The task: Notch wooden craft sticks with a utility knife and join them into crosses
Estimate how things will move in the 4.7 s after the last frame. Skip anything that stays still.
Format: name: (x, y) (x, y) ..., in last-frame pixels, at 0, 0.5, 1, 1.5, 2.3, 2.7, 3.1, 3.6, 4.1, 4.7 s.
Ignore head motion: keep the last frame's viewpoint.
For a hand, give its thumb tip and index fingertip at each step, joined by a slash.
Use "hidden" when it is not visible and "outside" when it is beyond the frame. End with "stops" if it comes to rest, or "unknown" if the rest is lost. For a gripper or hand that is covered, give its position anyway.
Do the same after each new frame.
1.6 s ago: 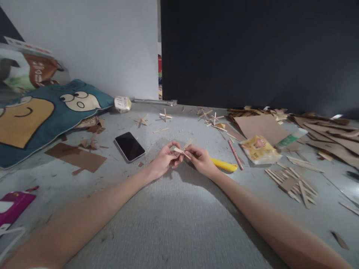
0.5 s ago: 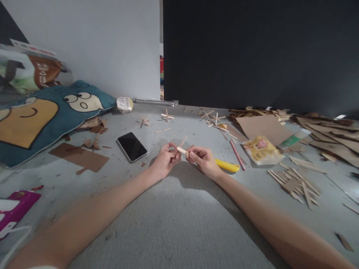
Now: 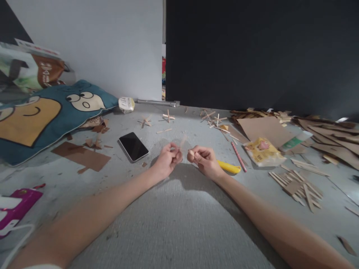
left hand: (179, 151)/(172, 147) (181, 153)/(175, 150) (180, 154)/(175, 149) (182, 149)/(177, 151) (182, 150)/(175, 151) (183, 152)/(175, 150) (184, 151)/(176, 152) (186, 154)/(179, 154) (187, 153)/(181, 155) (189, 154)/(188, 147)
right hand: (195, 152)/(193, 158) (193, 148)/(191, 147) (189, 151)/(189, 149) (189, 151)/(189, 150) (188, 154)/(188, 154) (187, 155)/(187, 158) (188, 154)/(188, 156) (186, 156)/(186, 159) (185, 155)/(186, 160) (187, 151)/(187, 151)

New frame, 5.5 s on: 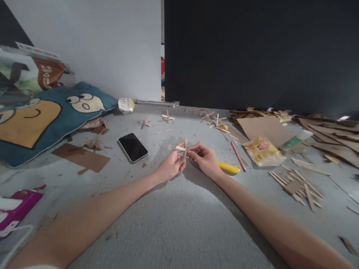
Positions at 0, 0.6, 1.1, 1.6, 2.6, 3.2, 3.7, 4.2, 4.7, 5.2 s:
left hand: (188, 158)/(187, 143) (190, 162)/(192, 146) (190, 161)/(192, 149) (189, 160)/(191, 148) (188, 163)/(194, 146) (185, 153)/(193, 148) (185, 152)/(188, 149) (184, 150)/(186, 152) stops

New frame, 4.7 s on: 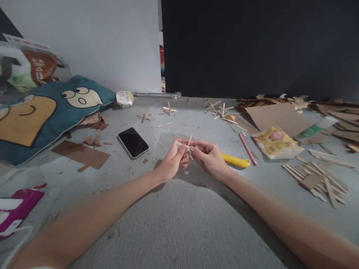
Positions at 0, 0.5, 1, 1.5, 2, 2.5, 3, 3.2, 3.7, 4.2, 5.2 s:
left hand: (188, 144)/(189, 147) (189, 144)/(189, 145) (188, 142)/(185, 148) (187, 142)/(184, 147) (190, 146)/(183, 147) (189, 144)/(185, 148) (192, 144)/(185, 146) (193, 146)/(183, 147) (191, 143)/(187, 148) (186, 144)/(183, 152) (190, 148)/(190, 149)
right hand: (190, 148)/(185, 146) (190, 149)/(185, 146) (190, 148)/(186, 146) (189, 149)/(187, 147) (189, 150)/(187, 148) (190, 148)/(185, 147) (190, 149)/(186, 151) (189, 150)/(189, 157) (190, 149)/(186, 151) (190, 151)/(184, 154) (192, 147)/(186, 145)

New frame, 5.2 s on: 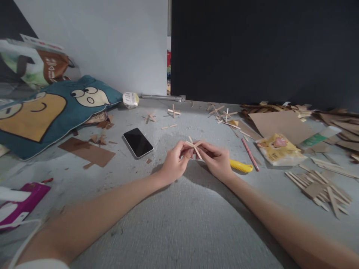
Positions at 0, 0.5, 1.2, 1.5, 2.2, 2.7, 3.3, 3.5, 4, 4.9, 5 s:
left hand: (194, 150)/(194, 151) (197, 151)/(194, 154) (193, 148)/(195, 145) (194, 148)/(194, 144) (194, 151)/(192, 147) (196, 150)/(191, 145) (195, 146)/(191, 142) (193, 145)/(189, 141) (193, 148)/(193, 147) stops
right hand: (197, 150)/(190, 147) (198, 148)/(191, 146) (194, 149)/(195, 148) (195, 148)/(196, 154) (196, 148)/(197, 160) (196, 148)/(196, 158) (196, 151)/(196, 141) (190, 160)/(187, 140) (208, 141)/(208, 142) (209, 141)/(198, 145) (204, 147)/(198, 142)

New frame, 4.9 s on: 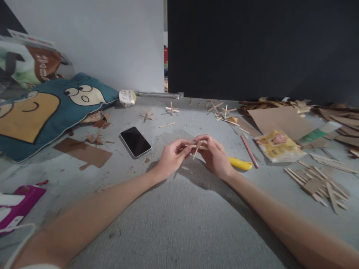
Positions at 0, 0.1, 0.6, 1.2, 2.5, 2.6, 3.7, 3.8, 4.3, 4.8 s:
wooden craft stick cross: (197, 146) (195, 145) (196, 143) (195, 144) (191, 149) stops
left hand: (194, 146)/(194, 146) (192, 144)/(192, 144) (192, 144)/(191, 144) (191, 144)/(191, 145) (190, 142)/(186, 154) (190, 141)/(185, 153) (189, 142)/(183, 154) (189, 142)/(183, 154) (190, 142)/(184, 156) (189, 141)/(184, 153)
right hand: (207, 139)/(196, 143) (202, 146)/(197, 140) (198, 146)/(195, 143) (196, 146)/(194, 145) (187, 162)/(188, 146) (189, 160)/(187, 146) (194, 150)/(189, 151) (194, 150)/(190, 154) (194, 149)/(194, 156) (192, 149)/(185, 149)

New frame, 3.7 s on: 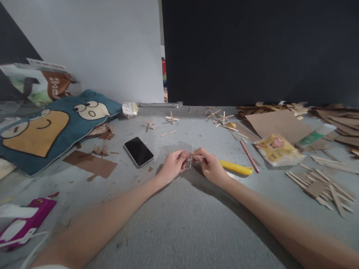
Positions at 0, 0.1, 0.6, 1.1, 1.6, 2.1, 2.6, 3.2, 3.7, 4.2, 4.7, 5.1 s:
left hand: (190, 150)/(185, 162) (190, 150)/(185, 162) (191, 151)/(186, 163) (190, 149)/(186, 161) (189, 150)/(185, 162) (195, 157)/(192, 153) (196, 160)/(194, 156) (196, 169)/(192, 158) (187, 165)/(191, 163) (192, 155)/(191, 148) (187, 148)/(186, 150) (197, 160)/(193, 145)
right hand: (195, 157)/(190, 159) (195, 157)/(192, 161) (195, 156)/(196, 163) (194, 157)/(187, 157) (193, 159)/(187, 158) (196, 154)/(194, 154) (196, 155)/(195, 156) (192, 160)/(192, 164) (195, 160)/(193, 165) (199, 159)/(187, 153) (201, 155)/(191, 152) (197, 159)/(189, 154)

